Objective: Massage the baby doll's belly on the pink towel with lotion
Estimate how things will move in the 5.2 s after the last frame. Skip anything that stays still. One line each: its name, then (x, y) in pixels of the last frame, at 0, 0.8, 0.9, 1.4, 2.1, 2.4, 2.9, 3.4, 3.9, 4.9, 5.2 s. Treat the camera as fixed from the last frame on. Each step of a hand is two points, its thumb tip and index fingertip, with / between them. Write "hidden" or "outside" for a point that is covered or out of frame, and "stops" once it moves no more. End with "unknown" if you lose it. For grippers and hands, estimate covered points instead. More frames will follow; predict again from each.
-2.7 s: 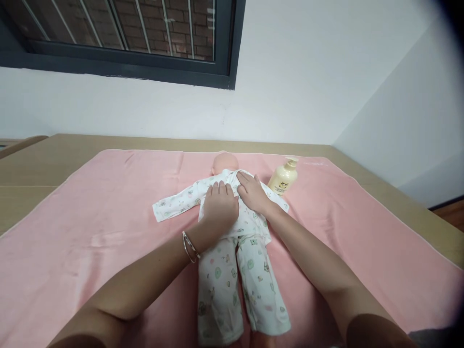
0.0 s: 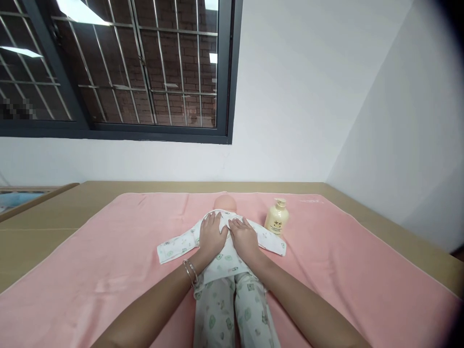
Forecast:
left hand: (223, 227)/(220, 214) (224, 229)/(224, 233) (225, 230)/(225, 232) (224, 223)/(222, 215) (215, 223)/(218, 214) (217, 222)/(219, 214) (247, 193)/(260, 197) (254, 196)/(267, 200) (221, 217)/(238, 219) (220, 221)/(250, 220) (228, 240)/(242, 227)
right hand: (232, 230)/(228, 222) (231, 233)/(228, 225) (232, 228)/(229, 219) (230, 228)/(231, 221) (225, 239)/(224, 222) (225, 240)/(224, 220) (287, 205)/(278, 191) (282, 205)/(274, 196) (268, 210)/(263, 193) (214, 297)/(216, 242) unknown

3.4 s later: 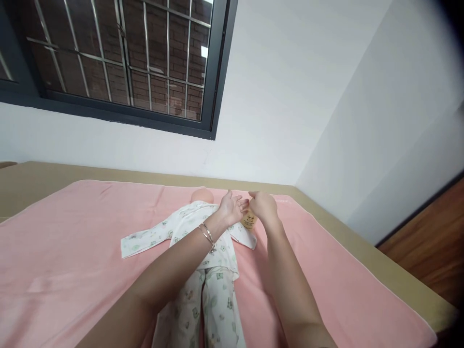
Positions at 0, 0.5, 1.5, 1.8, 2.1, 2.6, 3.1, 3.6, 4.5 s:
left hand: (231, 191)/(242, 196) (195, 207)/(212, 211) (193, 206)/(223, 208) (199, 226)/(215, 217) (193, 216)/(216, 217) (186, 204)/(192, 203) (187, 210)/(194, 210) (189, 211)/(195, 211) (197, 221)/(198, 212)
right hand: (255, 201)/(249, 193) (242, 204)/(239, 189) (177, 282)/(186, 226) unknown

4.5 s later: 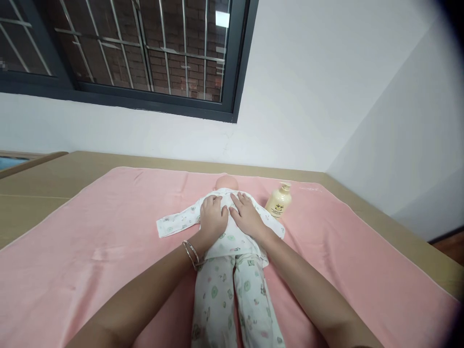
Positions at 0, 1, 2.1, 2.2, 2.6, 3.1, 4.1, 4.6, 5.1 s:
left hand: (224, 206)/(224, 197) (225, 206)/(224, 198) (227, 206)/(225, 214) (227, 206)/(225, 215) (223, 204)/(224, 200) (225, 207)/(231, 202) (226, 202)/(225, 195) (226, 203)/(225, 195) (226, 205)/(226, 200)

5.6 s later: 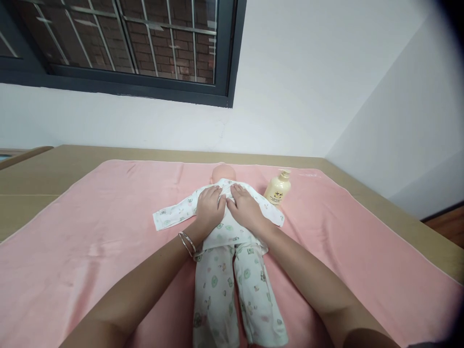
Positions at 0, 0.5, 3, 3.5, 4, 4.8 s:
left hand: (223, 196)/(224, 190) (220, 196)/(220, 189) (237, 175)/(236, 167) (268, 161)/(268, 163) (266, 161)/(271, 162) (239, 181)/(247, 182)

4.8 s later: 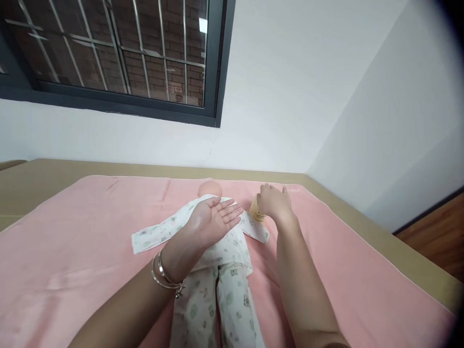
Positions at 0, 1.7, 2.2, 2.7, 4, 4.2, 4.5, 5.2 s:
left hand: (222, 200)/(231, 200) (158, 225)/(151, 187) unknown
right hand: (263, 197)/(262, 190) outside/(178, 260) outside/(216, 245) (209, 285)/(205, 235) (210, 213)/(215, 201) (207, 223)/(209, 207) (212, 211)/(214, 200) (218, 211)/(218, 202)

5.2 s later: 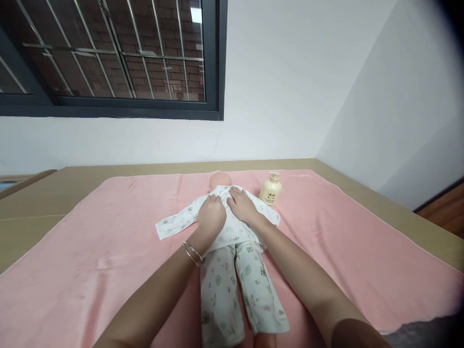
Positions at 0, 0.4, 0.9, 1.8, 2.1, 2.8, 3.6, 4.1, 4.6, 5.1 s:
right hand: (229, 197)/(228, 190) (229, 200)/(227, 198) (227, 198)/(227, 191) (227, 200)/(227, 196) (226, 204)/(228, 206) (228, 199)/(230, 199) (227, 202)/(229, 192) (228, 202)/(228, 190) (223, 210)/(227, 198) (225, 209)/(226, 202)

